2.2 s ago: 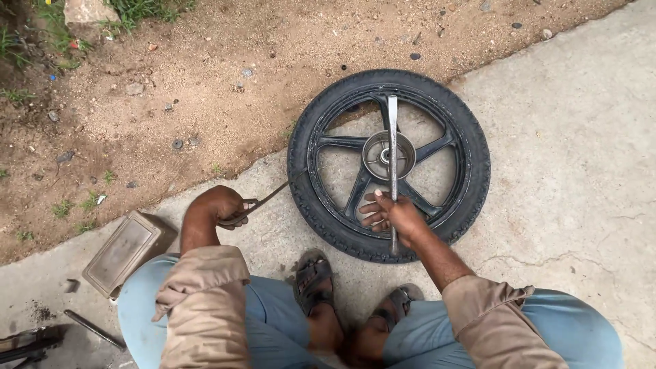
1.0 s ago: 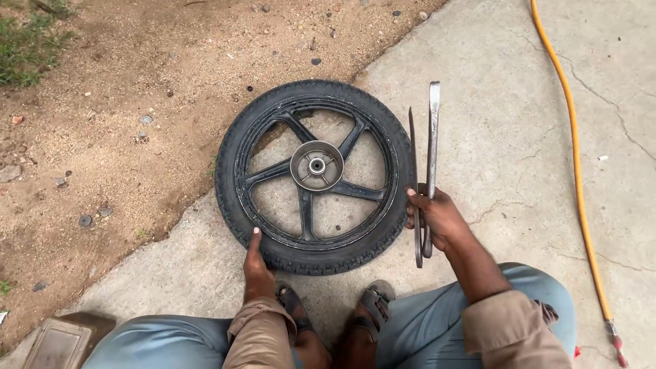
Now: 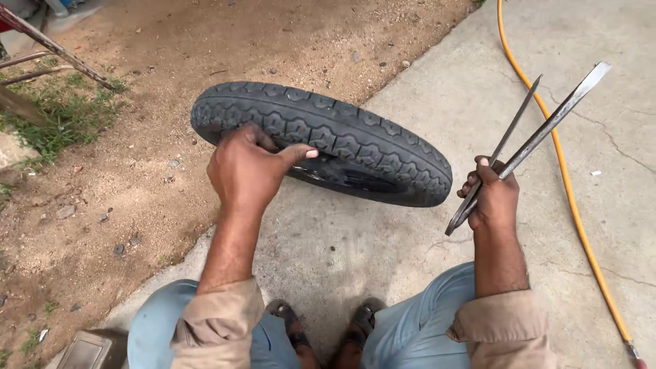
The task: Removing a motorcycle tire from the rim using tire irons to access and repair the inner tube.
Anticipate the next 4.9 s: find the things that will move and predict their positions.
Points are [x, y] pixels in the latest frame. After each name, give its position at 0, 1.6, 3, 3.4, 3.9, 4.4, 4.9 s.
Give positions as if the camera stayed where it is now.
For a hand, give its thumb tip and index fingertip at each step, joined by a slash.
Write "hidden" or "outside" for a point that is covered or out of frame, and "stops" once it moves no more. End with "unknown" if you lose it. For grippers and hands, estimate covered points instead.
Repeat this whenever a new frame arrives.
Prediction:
black motorcycle wheel with tire: [322, 149] hidden [331, 190] [333, 189] [334, 191] [324, 198] [324, 198]
long thick flat-tipped tire iron: [531, 146] [540, 148] [475, 148] [420, 153] [374, 184] [343, 149] [341, 141]
short thin tire iron: [502, 146] [519, 145] [454, 153] [405, 159] [362, 183] [319, 159] [272, 133]
right hand: [478, 158]/[475, 158] [494, 162]/[495, 164] [442, 153]/[438, 156] [398, 170]/[398, 172] [363, 200]/[368, 207] [328, 156]/[327, 157] [335, 150]/[334, 151]

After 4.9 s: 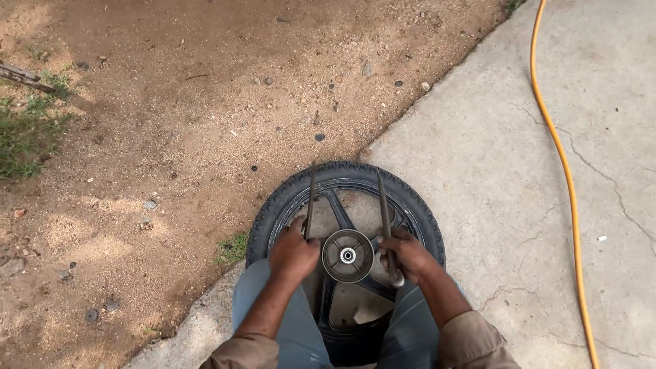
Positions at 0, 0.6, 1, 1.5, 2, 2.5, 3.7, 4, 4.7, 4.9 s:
long thick flat-tipped tire iron: [387, 230] [366, 193] [353, 143] [331, 130] [335, 135] [340, 148] [342, 147] [343, 154] [331, 220] [357, 178]
short thin tire iron: [309, 217] [302, 202] hidden hidden hidden [289, 159] [306, 165] [297, 162] [278, 156] [297, 167]
left hand: [314, 238]/[297, 215] [304, 209]/[300, 205] [303, 163]/[296, 163] [304, 161]/[297, 164] [299, 159]/[289, 160] [285, 172]/[268, 165] [311, 151]/[309, 150] [307, 156]/[304, 155] [319, 172]/[312, 175] [315, 167]/[311, 173]
right hand: [381, 243]/[377, 237] [376, 197]/[365, 190] [371, 102]/[368, 114] [341, 84]/[339, 101] [341, 100]/[344, 113] [353, 119]/[354, 133] [343, 126]/[353, 130] [349, 153]/[357, 151] [355, 250]/[356, 233] [366, 186]/[362, 178]

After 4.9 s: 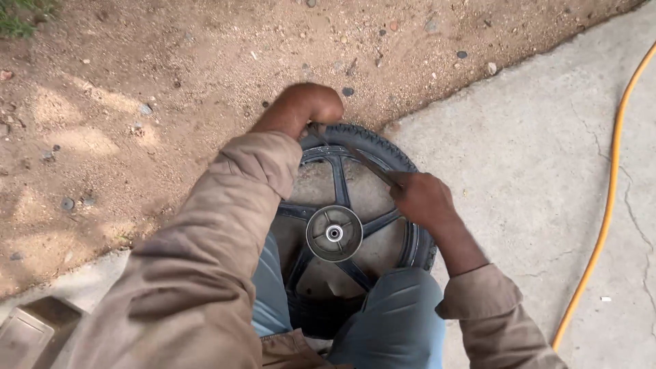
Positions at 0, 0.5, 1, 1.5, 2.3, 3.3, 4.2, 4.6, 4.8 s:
long thick flat-tipped tire iron: [381, 172] [371, 130] hidden hidden hidden [352, 178] [347, 180] [329, 212] [361, 210]
short thin tire iron: [316, 133] hidden hidden hidden hidden [300, 167] [290, 188] [285, 199] [298, 205]
left hand: [337, 141]/[330, 145] [339, 134]/[334, 136] [336, 142]/[332, 139] [329, 154]/[322, 152] [330, 145]/[324, 144] [303, 167]/[286, 167] unknown
right hand: [388, 186]/[387, 173] [384, 129]/[379, 127] [375, 146]/[377, 143] [371, 158]/[373, 158] [367, 155]/[369, 152] [351, 196]/[357, 192] [347, 219]/[354, 214] [333, 250]/[338, 239] [379, 244]/[382, 230]

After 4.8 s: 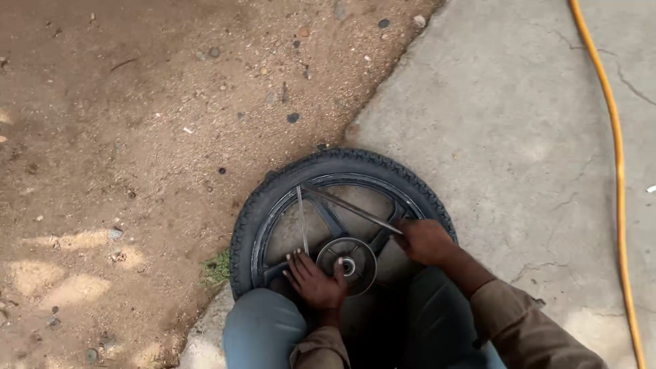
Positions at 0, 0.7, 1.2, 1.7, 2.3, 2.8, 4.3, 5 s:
long thick flat-tipped tire iron: [364, 214] [390, 206] [366, 132] [336, 105] [341, 107] [330, 113] [352, 126] [351, 153]
short thin tire iron: [304, 236] [304, 237] [290, 229] [278, 213] [267, 194] [265, 194] [279, 239] [309, 249]
left hand: [338, 257]/[298, 249] [338, 258]/[297, 251] [339, 257]/[304, 228] [320, 240]/[305, 228] [298, 214]/[292, 221] [290, 213]/[282, 233] [288, 275]/[270, 283] [342, 280]/[304, 272]
right hand: [395, 239]/[393, 224] [411, 231]/[420, 231] [352, 53]/[363, 77] [333, 23]/[337, 46] [350, 38]/[350, 56] [328, 40]/[329, 58] [360, 63]/[361, 78] unknown

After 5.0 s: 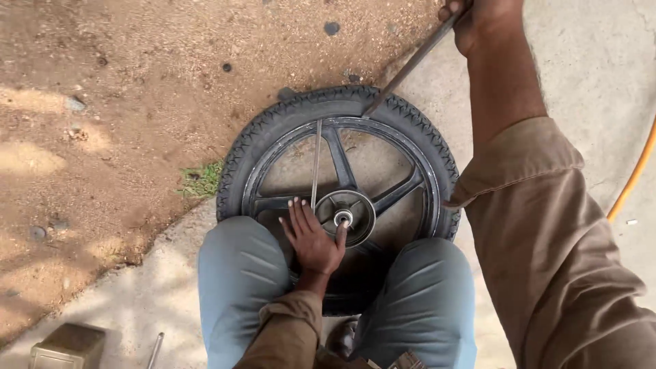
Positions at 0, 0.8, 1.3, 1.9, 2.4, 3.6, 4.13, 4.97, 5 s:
long thick flat-tipped tire iron: [413, 89] [411, 133] [394, 195] [387, 184] [350, 194] [427, 204] [462, 187] [475, 43] [471, 41]
short thin tire iron: [315, 184] [319, 178] [323, 181] [317, 180] [318, 183] [314, 181] [317, 183] [312, 166] [312, 163]
left hand: [342, 224]/[303, 207] [351, 218]/[309, 200] [350, 218]/[311, 199] [339, 214]/[308, 198] [337, 216]/[307, 200] [338, 216]/[304, 200] [342, 217]/[303, 193] [329, 180]/[305, 162] [328, 180]/[305, 164]

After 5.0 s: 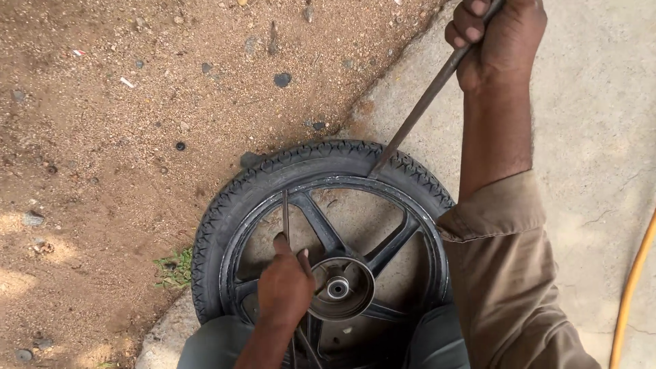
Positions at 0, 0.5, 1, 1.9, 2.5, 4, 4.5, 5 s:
long thick flat-tipped tire iron: [439, 82] [463, 118] [447, 102] [424, 79] [464, 117] [411, 78] [409, 74] hidden
short thin tire iron: [286, 236] [281, 240] [281, 231] [283, 232] [278, 230] [278, 224] [279, 219] [279, 216]
left hand: [306, 253]/[279, 238] [295, 251]/[281, 250] [294, 244]/[281, 245] [297, 239]/[286, 245] [294, 242]/[277, 245] [294, 237]/[276, 242] [292, 230]/[278, 236] [293, 228]/[278, 239]
right hand: outside/[495, 5] [560, 32]/[517, 60] unknown

